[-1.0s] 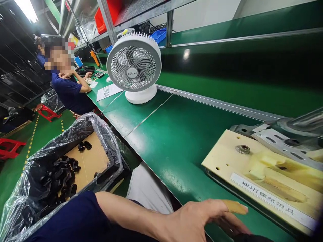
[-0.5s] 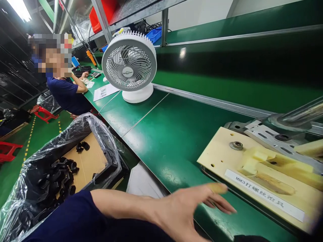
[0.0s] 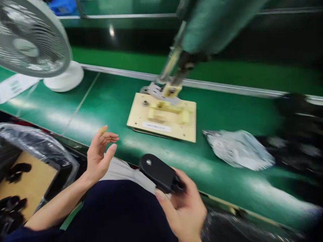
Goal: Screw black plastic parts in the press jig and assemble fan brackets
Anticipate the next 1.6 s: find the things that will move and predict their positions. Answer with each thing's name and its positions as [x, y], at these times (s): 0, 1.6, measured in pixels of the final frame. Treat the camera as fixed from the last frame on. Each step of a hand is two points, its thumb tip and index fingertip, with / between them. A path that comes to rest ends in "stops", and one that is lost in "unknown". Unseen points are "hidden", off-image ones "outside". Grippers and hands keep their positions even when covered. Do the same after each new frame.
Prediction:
left hand: [116, 141]/[108, 124] [120, 144]/[121, 137]
right hand: [159, 186]/[172, 169] [160, 186]/[166, 166]

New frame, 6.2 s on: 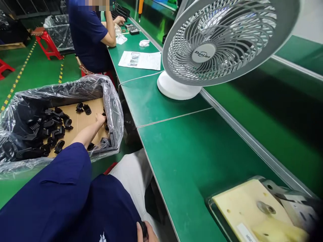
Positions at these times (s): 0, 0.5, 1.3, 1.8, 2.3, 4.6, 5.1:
black plastic clamp bracket: hidden [97, 116] [179, 221] outside outside outside outside

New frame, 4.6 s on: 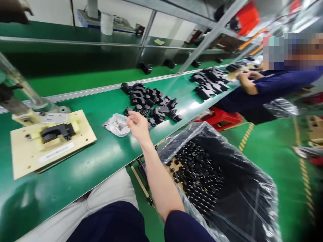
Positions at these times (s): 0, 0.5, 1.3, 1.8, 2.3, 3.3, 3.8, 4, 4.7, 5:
small round metal badge: hidden hidden hidden hidden [103, 148] [74, 169] [84, 164] [82, 167] [72, 171] [61, 174]
right hand: [126, 119]/[124, 112] [125, 117]/[124, 111] [118, 121]/[118, 122] [121, 121]/[119, 116] [100, 142]/[102, 138] [107, 136]/[111, 127] [98, 152]/[95, 148] [83, 168]/[78, 167] [72, 171]/[71, 174] [62, 172]/[60, 172]

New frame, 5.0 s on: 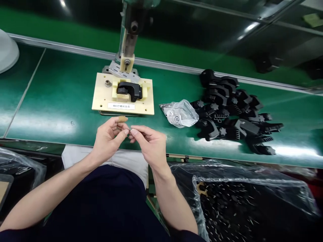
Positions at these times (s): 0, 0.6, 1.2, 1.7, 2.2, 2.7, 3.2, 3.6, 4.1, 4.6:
small round metal badge: [130, 130] [117, 129] [118, 129] [116, 131] [114, 128] [121, 101] [127, 77] [125, 72] stops
left hand: [130, 128]/[127, 120] [118, 129]/[115, 120] [115, 125]/[109, 116] [116, 128]/[111, 118] [115, 125]/[111, 113] [125, 74]/[107, 43] [128, 74]/[109, 44] [129, 71]/[116, 45] [126, 71]/[117, 40] [131, 70]/[111, 30]
right hand: [131, 129]/[128, 128] [121, 128]/[116, 116] [117, 127]/[117, 130] [117, 131]/[116, 132] [116, 126]/[116, 130] [127, 115]/[124, 119] [130, 76]/[128, 80] [129, 72]/[124, 76] [128, 70]/[122, 73] [130, 70]/[126, 77]

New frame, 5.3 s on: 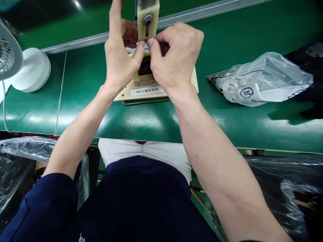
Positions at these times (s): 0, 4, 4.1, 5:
left hand: [146, 46]/outside [105, 117]/[106, 108] [114, 126]/[115, 118] [123, 131]/[122, 119]
right hand: [149, 38]/[148, 51] [189, 130]/[189, 132] [194, 135]/[193, 134] unknown

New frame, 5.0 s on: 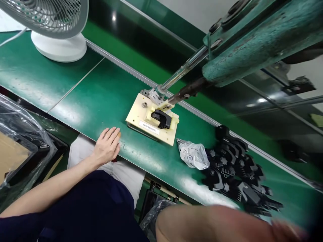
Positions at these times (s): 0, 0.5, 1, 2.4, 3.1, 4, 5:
black plastic clamp bracket: [161, 118] [163, 117] [170, 123] [146, 167] [168, 167] [159, 172] [158, 175]
small round metal badge: hidden hidden hidden [145, 159] [168, 157] [160, 164] [160, 167]
left hand: [119, 143]/[123, 133] [117, 143]/[121, 134] [118, 143]/[124, 137] [117, 131]/[117, 118] [124, 147]/[128, 142] [164, 166]/[164, 158] [164, 169]/[165, 161]

